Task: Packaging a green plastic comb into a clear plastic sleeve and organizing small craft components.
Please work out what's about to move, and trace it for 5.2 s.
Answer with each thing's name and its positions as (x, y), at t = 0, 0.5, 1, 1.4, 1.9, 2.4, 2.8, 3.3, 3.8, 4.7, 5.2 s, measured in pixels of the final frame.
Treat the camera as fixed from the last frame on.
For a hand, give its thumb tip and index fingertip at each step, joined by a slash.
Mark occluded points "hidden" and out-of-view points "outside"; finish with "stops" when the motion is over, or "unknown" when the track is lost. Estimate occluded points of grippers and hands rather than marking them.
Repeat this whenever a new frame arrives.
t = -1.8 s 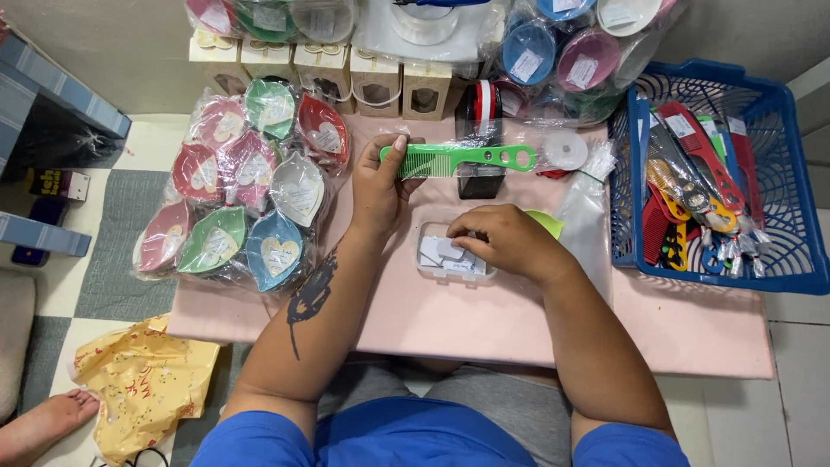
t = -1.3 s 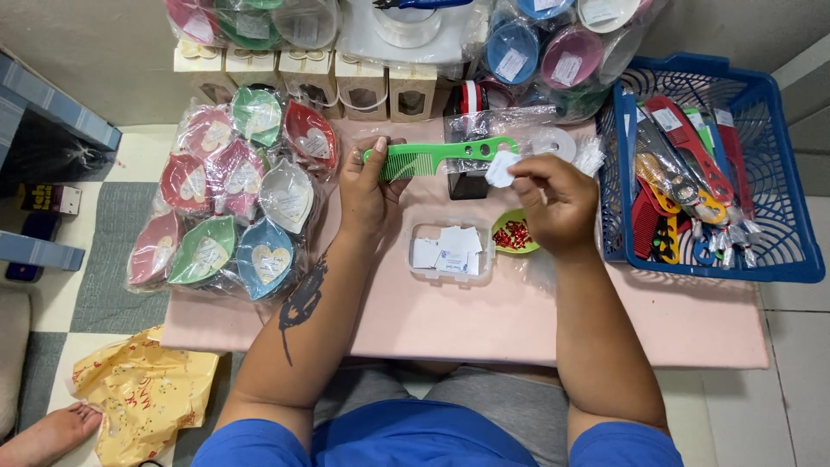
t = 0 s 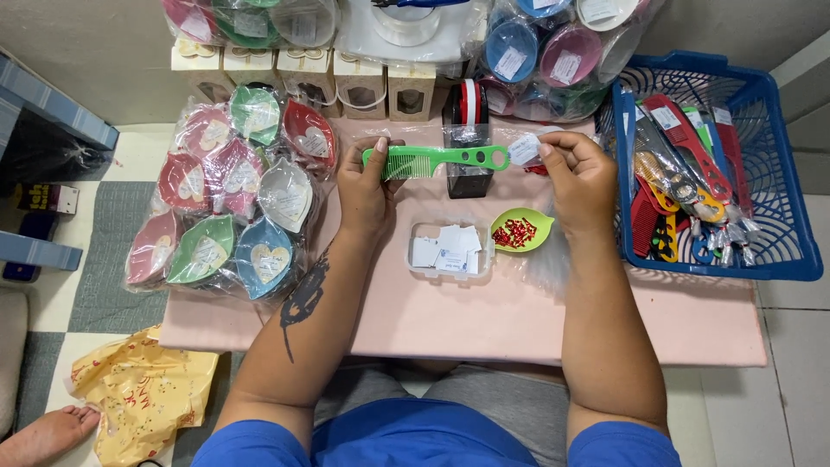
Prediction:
green comb in clear plastic sleeve: (438, 158) (441, 162) (459, 165) (477, 144) (489, 165) (505, 166) (515, 150) (515, 148) (513, 145) (515, 148) (514, 155)
small white paper label: (524, 149) (511, 157) (511, 164) (469, 136) (456, 181) (447, 192) (458, 189) stops
left hand: (380, 142)/(381, 141) (384, 146)/(387, 145) (402, 148)/(406, 146) (418, 162)/(416, 160) (434, 167)/(433, 162) (446, 177)/(446, 171) (447, 185)/(451, 170) (447, 188)/(452, 169) (454, 193)/(454, 170) (452, 198)/(454, 175) (453, 205)/(454, 183)
right hand: (543, 143)/(542, 134) (533, 150)/(533, 144) (538, 146)/(526, 146) (554, 145)/(558, 122) (511, 164)/(506, 167) (488, 178)/(487, 183) (487, 181)/(486, 173) (479, 191)/(486, 167) (475, 186)/(478, 174) (478, 184)/(485, 170) (475, 186)/(488, 162)

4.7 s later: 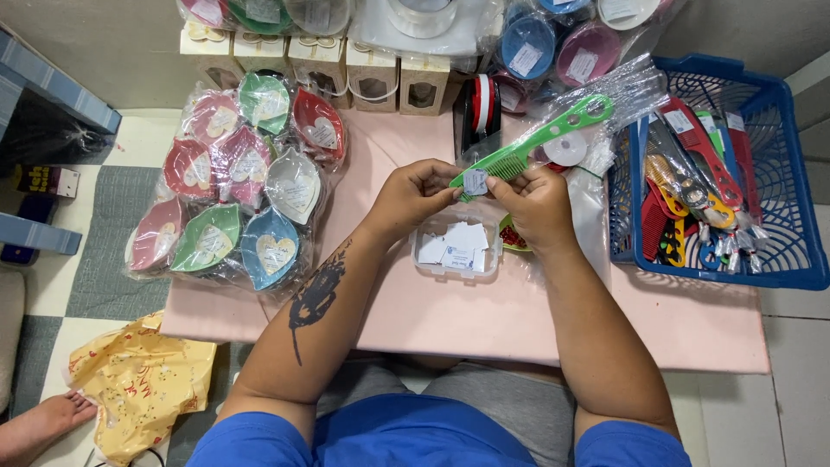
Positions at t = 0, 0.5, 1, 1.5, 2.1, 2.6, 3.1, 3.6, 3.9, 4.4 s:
green comb in clear plastic sleeve: (528, 145) (527, 152) (528, 156) (528, 159) (528, 156) (526, 155) (523, 162) (510, 163) (502, 166) (524, 150)
small white paper label: (475, 183) (475, 186) (474, 186) (472, 190) (473, 187) (471, 189) (466, 195) (458, 201) (459, 194) (461, 183)
left hand: (462, 194)/(464, 171) (463, 201)/(465, 179) (463, 198)/(466, 177) (464, 205)/(466, 183) (467, 206)/(466, 184) (467, 208)/(467, 187) (462, 190)/(464, 180) (456, 196)/(463, 184) (461, 201)/(464, 187) (451, 166)/(454, 164)
right hand: (488, 180)/(495, 167) (486, 182)/(500, 159) (484, 181)/(498, 152) (488, 181)/(501, 172) (485, 182)/(499, 168) (489, 186)/(500, 178) (482, 177)/(488, 181) (467, 181)/(490, 200) (468, 181)/(491, 202) (512, 161)/(514, 159)

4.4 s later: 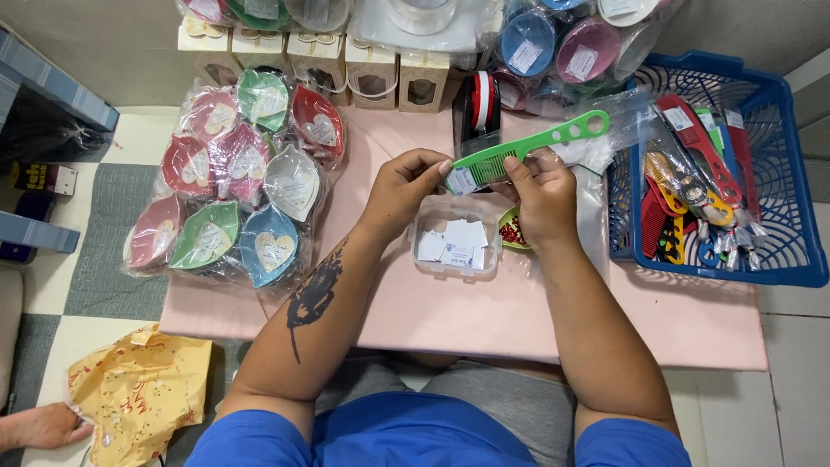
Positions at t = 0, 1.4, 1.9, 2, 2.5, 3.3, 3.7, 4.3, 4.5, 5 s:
green comb in clear plastic sleeve: (524, 148) (488, 128) (531, 144) (521, 143) (464, 157) (431, 173) (436, 167) (426, 167) (426, 166) (421, 161)
small white paper label: (460, 180) (429, 160) hidden hidden hidden hidden hidden hidden hidden hidden
left hand: (451, 163)/(454, 162) (423, 146)/(429, 147) (477, 206)/(481, 191) (482, 224)/(485, 193) (460, 189)/(463, 164) (414, 149)/(435, 144) (393, 135)/(414, 116) (449, 183)/(450, 191) (446, 172)/(457, 184) (447, 163)/(459, 173)
right hand: (512, 158)/(514, 157) (583, 134)/(644, 126) (504, 179)/(502, 176) (501, 178)/(507, 177) (483, 200)/(490, 180) (487, 185)/(476, 175) (496, 179)/(484, 165) (491, 181)/(482, 161) (490, 183)/(480, 165) (484, 189)/(467, 172)

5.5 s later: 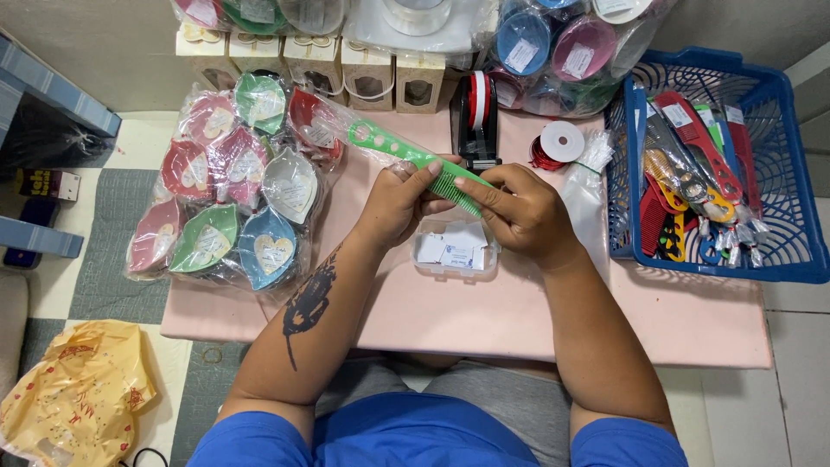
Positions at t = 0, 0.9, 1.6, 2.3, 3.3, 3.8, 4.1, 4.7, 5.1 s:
left hand: (437, 163)/(455, 160) (441, 167)/(446, 155) (458, 184)/(456, 177) (456, 180)/(450, 176) (466, 196)/(458, 201) (440, 170)/(460, 163) (420, 156)/(449, 147) (436, 172)/(450, 148) (443, 168)/(448, 156)
right hand: (477, 196)/(458, 179) (460, 211)/(454, 174) (482, 181)/(478, 178) (485, 193)/(484, 168) (480, 181)/(478, 169) (476, 181)/(472, 174) (477, 181)/(466, 173) (487, 183)/(470, 172) (482, 185)/(462, 174)

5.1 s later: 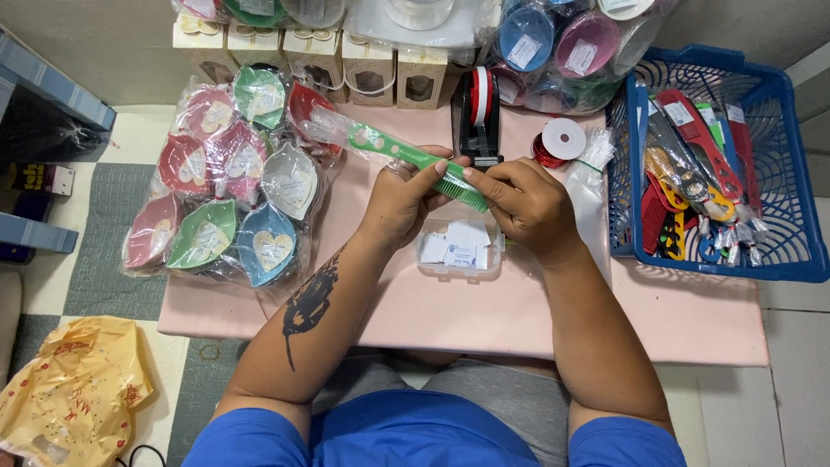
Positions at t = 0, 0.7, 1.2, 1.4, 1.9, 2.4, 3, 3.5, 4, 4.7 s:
green comb in clear plastic sleeve: (420, 160) (419, 160) (417, 162) (409, 158) (390, 151) (388, 150) (388, 150) (388, 150) (394, 155) (412, 163)
left hand: (444, 164)/(449, 152) (442, 162)/(447, 151) (461, 177)/(455, 169) (450, 170)/(440, 165) (425, 150)/(420, 155) (425, 147)/(418, 153) (425, 150)/(418, 155) (428, 149)/(420, 154) (437, 154)/(430, 157) (441, 173)/(435, 170)
right hand: (484, 182)/(464, 170) (487, 183)/(491, 154) (483, 179)/(483, 173) (510, 156)/(498, 150) (493, 153)/(488, 149) (489, 154)/(487, 152) (490, 168)/(489, 171) (488, 179)/(488, 181) (477, 176)/(478, 166) (464, 174)/(472, 170)

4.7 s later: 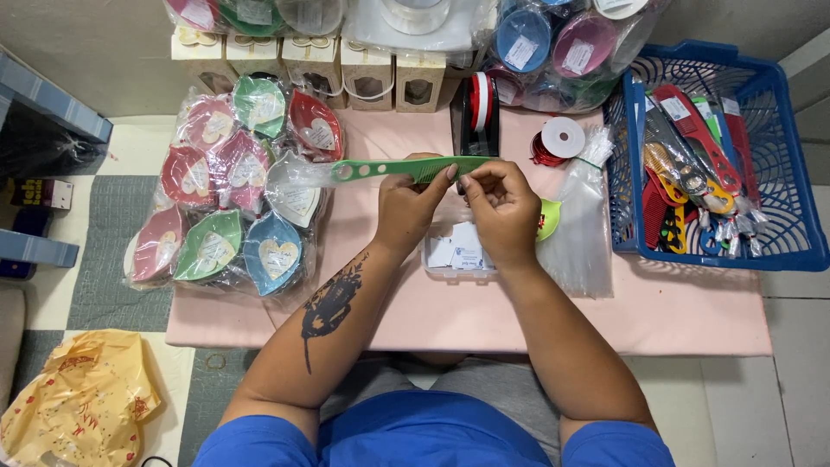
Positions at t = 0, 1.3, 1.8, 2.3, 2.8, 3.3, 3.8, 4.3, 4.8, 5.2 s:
green comb in clear plastic sleeve: (415, 167) (395, 158) (457, 220) (459, 220) (395, 152) (402, 138) (393, 144) (387, 152) stops
small white paper label: hidden hidden (481, 164) (476, 164) (356, 103) (350, 97) (330, 123) (321, 136) stops
left hand: (444, 176)/(437, 173) (430, 155)/(426, 166) (479, 202)/(476, 181) (463, 203)/(463, 200) (378, 138)/(381, 146) (456, 170)/(451, 156) (457, 172)/(447, 154) (455, 173)/(445, 157) (447, 177)/(444, 167) (455, 178)/(451, 170)
right hand: (467, 177)/(475, 172) (451, 196)/(442, 176) (493, 171)/(490, 163) (494, 167)/(493, 160) (438, 221)/(441, 194) (460, 193)/(460, 178) (473, 182)/(473, 168) (476, 180)/(477, 164) (476, 181)/(475, 165) (471, 185)/(475, 164)

